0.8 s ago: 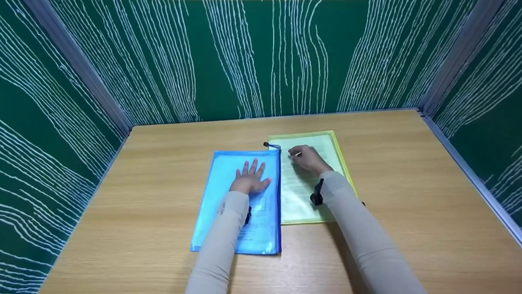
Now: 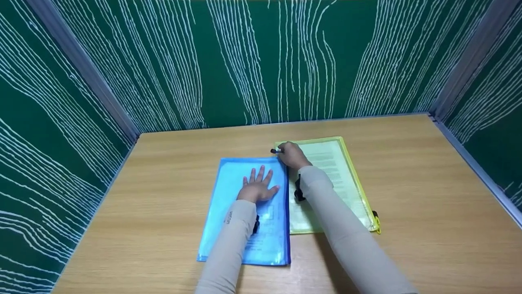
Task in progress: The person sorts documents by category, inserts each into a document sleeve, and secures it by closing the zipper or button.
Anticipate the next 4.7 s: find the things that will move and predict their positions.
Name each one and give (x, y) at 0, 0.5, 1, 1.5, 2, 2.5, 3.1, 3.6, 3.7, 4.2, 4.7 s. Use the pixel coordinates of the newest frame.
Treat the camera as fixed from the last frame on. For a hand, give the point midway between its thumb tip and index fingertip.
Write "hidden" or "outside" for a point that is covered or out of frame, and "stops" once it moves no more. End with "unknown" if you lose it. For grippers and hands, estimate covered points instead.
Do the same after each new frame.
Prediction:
right hand: (288, 150) (293, 155) (292, 148) (294, 148) (306, 147) (311, 156) (309, 166) (309, 171) (309, 172) stops

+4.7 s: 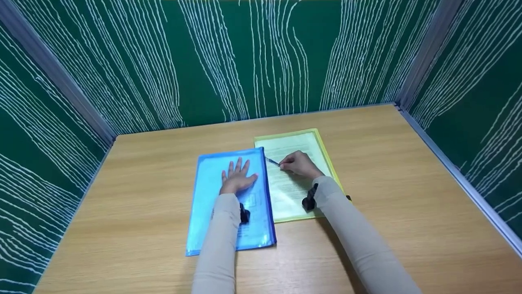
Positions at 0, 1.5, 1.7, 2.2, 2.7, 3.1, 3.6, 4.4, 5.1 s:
blue zippered document sleeve: (231, 198) (229, 194) (229, 194) (227, 192) (225, 191) (223, 190) (219, 189) (210, 188) (211, 188)
right hand: (290, 165) (291, 171) (290, 172) (290, 177) (291, 181) (292, 186) (296, 196) (301, 208) (303, 211)

